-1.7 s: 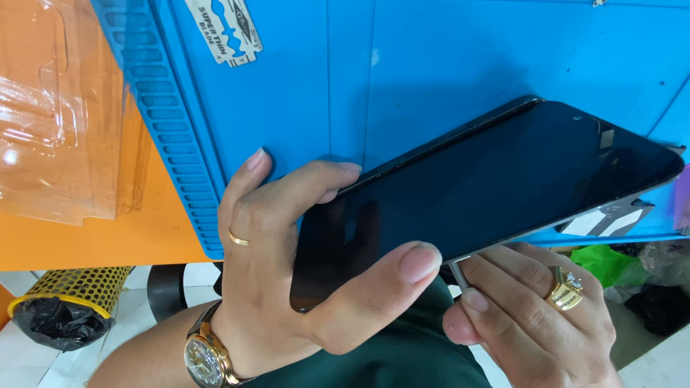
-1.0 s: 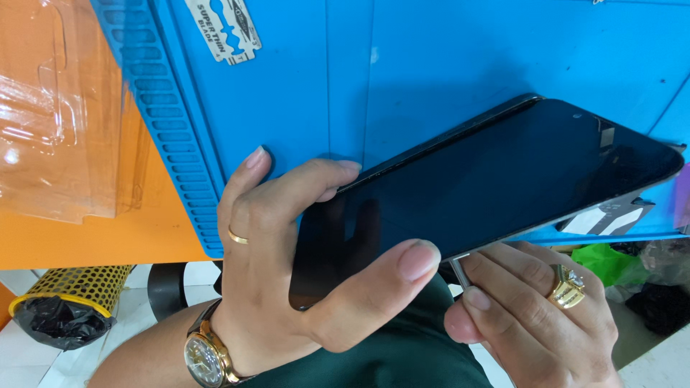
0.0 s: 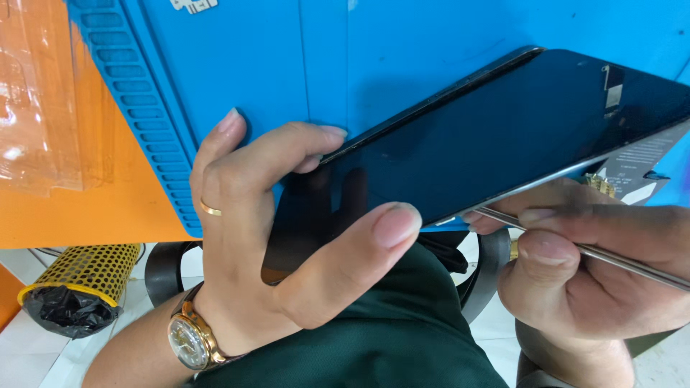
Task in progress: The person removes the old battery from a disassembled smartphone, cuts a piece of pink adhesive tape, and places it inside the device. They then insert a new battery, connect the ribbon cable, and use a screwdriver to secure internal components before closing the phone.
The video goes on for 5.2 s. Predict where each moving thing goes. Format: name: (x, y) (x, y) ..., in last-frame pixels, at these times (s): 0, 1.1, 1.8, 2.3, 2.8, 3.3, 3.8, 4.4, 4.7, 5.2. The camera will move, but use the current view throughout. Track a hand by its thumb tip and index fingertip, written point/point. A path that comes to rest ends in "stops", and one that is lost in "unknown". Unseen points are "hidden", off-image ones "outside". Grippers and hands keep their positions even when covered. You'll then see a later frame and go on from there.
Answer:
opened black smartphone: (469, 151) (463, 156) (425, 172) (463, 189) (479, 201) (468, 193) (466, 192) (459, 197) (456, 212) (436, 242)
thin metal pry tool: (584, 249) (575, 264) hidden hidden hidden hidden hidden hidden hidden hidden
black L-shaped phone battery: (636, 170) (636, 170) (636, 170) (636, 170) outside outside outside (689, 140) outside (455, 219)
left hand: (408, 233)/(337, 155) (429, 228)/(408, 219) (393, 240)/(382, 207) (407, 262)/(405, 202) (422, 261)/(426, 209) (416, 252)/(419, 205) (414, 253)/(409, 201) (411, 259)/(413, 216) (393, 254)/(410, 222) (330, 266)/(365, 232)
right hand: (524, 223)/(526, 227) (505, 236)/(521, 214) unknown

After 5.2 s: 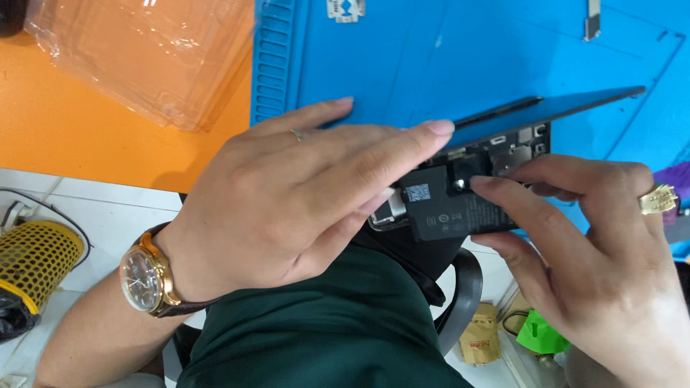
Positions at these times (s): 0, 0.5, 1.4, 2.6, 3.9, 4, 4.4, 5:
opened black smartphone: (474, 151) (460, 138) (471, 140) (474, 148) (427, 123) (428, 122) (433, 123) (459, 120)
black L-shaped phone battery: (453, 205) (447, 204) (448, 201) (441, 203) (442, 210) (439, 209) (448, 201) (474, 190)
left hand: (378, 184)/(428, 136) (383, 173)/(426, 136) (397, 186)/(428, 141) (388, 185)/(425, 145) (383, 170)/(405, 126) (378, 170)/(404, 128) (375, 160)/(417, 123) (406, 162)/(425, 129)
right hand: (484, 249)/(493, 178) (473, 231)/(475, 169) (488, 234)/(481, 197) (464, 206)/(457, 177) (450, 174)/(458, 183) (447, 170)/(456, 173) (466, 171)/(465, 177) (457, 193)/(443, 187)

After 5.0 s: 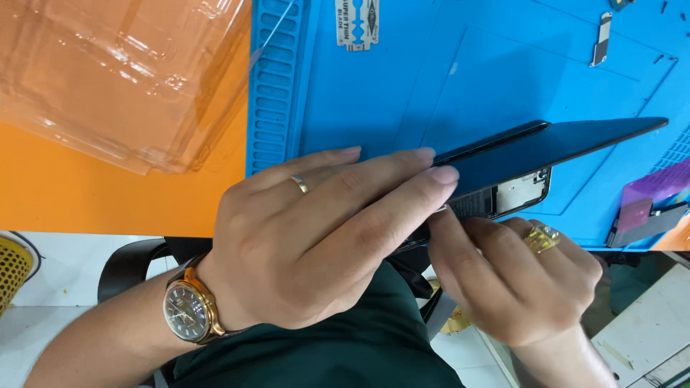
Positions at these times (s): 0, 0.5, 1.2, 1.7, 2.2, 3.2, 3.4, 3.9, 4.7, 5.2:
opened black smartphone: (480, 175) (473, 175) (454, 174) (487, 168) (499, 160) (477, 166) (477, 167) (474, 170) (471, 172) (468, 170)
black L-shaped phone battery: (466, 205) (426, 233) hidden hidden (494, 193) (475, 197) (473, 199) (469, 201) (466, 203) (460, 196)
left hand: (423, 214)/(443, 181) (418, 221)/(440, 184) (409, 232)/(431, 187) (440, 216)/(457, 181) (441, 196)/(464, 167) (434, 197)/(446, 170) (435, 201)/(446, 171) (421, 193)/(446, 167) (420, 193)/(441, 164) (414, 175)/(445, 155)
right hand: (457, 218)/(441, 209) (460, 193)/(460, 220) (452, 184)/(451, 235) (470, 209)/(459, 203) (446, 225)/(451, 222) (433, 229)/(440, 220) (428, 227)/(436, 218) (426, 222)/(425, 215) (400, 231)/(420, 218) (412, 232)/(418, 224)

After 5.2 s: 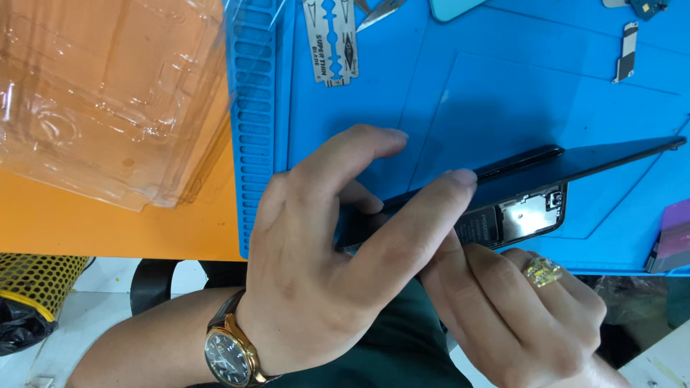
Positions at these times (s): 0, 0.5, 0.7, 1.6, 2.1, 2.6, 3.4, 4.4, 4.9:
opened black smartphone: (483, 198) (485, 203) (491, 202) (490, 202) (500, 200) (505, 207) (500, 210) (514, 208) (515, 208)
black L-shaped phone battery: (474, 227) (481, 229) (488, 230) (486, 230) (494, 231) hidden hidden hidden hidden
left hand: (425, 199)/(455, 185) (426, 207)/(461, 181) (438, 203)/(464, 175) (438, 198)/(464, 176) (432, 242)/(456, 190) (393, 257)/(459, 246) (424, 276)/(460, 253) (433, 283)/(454, 255) (435, 280)/(445, 254)
right hand: (427, 254)/(433, 246) (447, 255)/(455, 241) (453, 256)/(453, 239) (450, 252)/(447, 234) (459, 258)/(446, 232) (449, 239)/(458, 251) (455, 248)/(476, 259) (459, 251)/(469, 259) (477, 249)/(471, 265)

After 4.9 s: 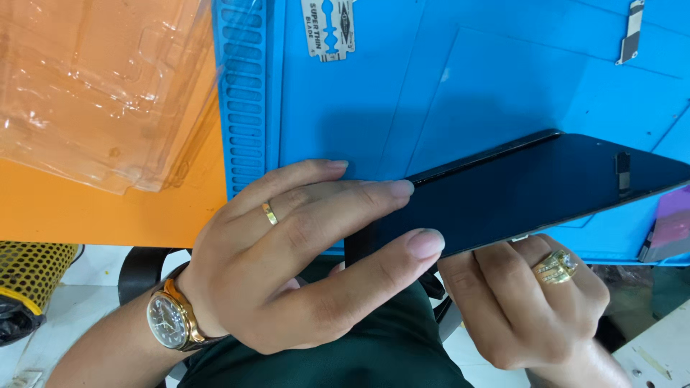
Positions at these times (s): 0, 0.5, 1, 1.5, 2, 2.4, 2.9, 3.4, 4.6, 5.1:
opened black smartphone: (496, 196) (494, 200) (500, 198) (500, 200) (502, 200) (501, 200) (506, 201) (504, 200) (496, 227) (508, 224)
black L-shaped phone battery: hidden hidden hidden hidden hidden hidden hidden hidden (475, 265) (491, 255)
small metal connector cover plate: (632, 31) (632, 31) (632, 31) (632, 31) (632, 31) (632, 31) (632, 31) (632, 31) (632, 31) (658, 37)
left hand: (417, 268)/(427, 241) (414, 272)/(426, 245) (415, 278)/(426, 246) (411, 276)/(426, 246) (416, 275)/(429, 247) (417, 276)/(429, 245) (409, 276)/(430, 249) (421, 278)/(431, 248) (344, 269)/(420, 247) (372, 289)/(421, 242)
right hand: (463, 239)/(457, 255) (461, 232)/(459, 241) (473, 211)/(481, 220) (470, 215)/(476, 226) (493, 226)/(489, 259) (467, 228)/(488, 245) (471, 227)/(475, 230) (470, 222)/(473, 225) (538, 284)/(538, 274) (639, 54)/(672, 47)

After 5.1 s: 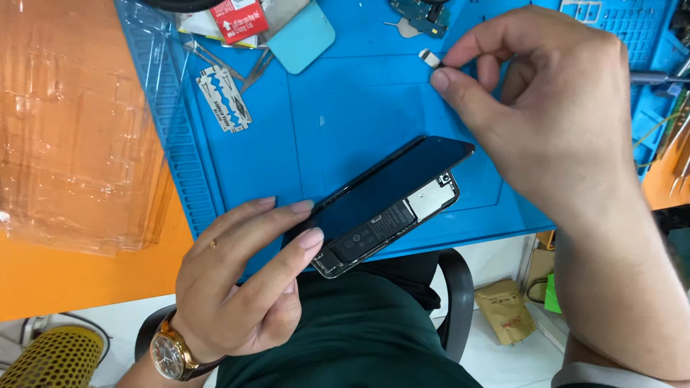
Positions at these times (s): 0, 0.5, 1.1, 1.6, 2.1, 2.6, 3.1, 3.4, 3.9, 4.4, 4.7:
opened black smartphone: (377, 207) (359, 202) (344, 197) (349, 191) (354, 192) (356, 192) (355, 193) (361, 193) (368, 192) (373, 195) (375, 199)
black L-shaped phone battery: (372, 233) (350, 231) hidden hidden hidden hidden hidden hidden (358, 229) (366, 230) (384, 228)
left hand: (286, 278)/(317, 236) (268, 271)/(307, 224) (272, 298)/(312, 227) (284, 281)/(315, 227) (288, 277)/(316, 226) (295, 262)/(317, 226) (303, 272)/(319, 225) (340, 258)/(323, 234) (349, 213)/(324, 197) (345, 196)/(326, 186) (353, 209)/(301, 186)
right hand: (441, 70)/(456, 61) (531, 227)/(525, 233) (403, 228)/(406, 219) (389, 232)/(407, 229) (387, 232)/(403, 227) (375, 234)/(387, 231) (383, 241)/(394, 234) (392, 236)/(396, 220) (390, 216)/(377, 205) (389, 213)/(374, 206) (486, 240)/(463, 216)

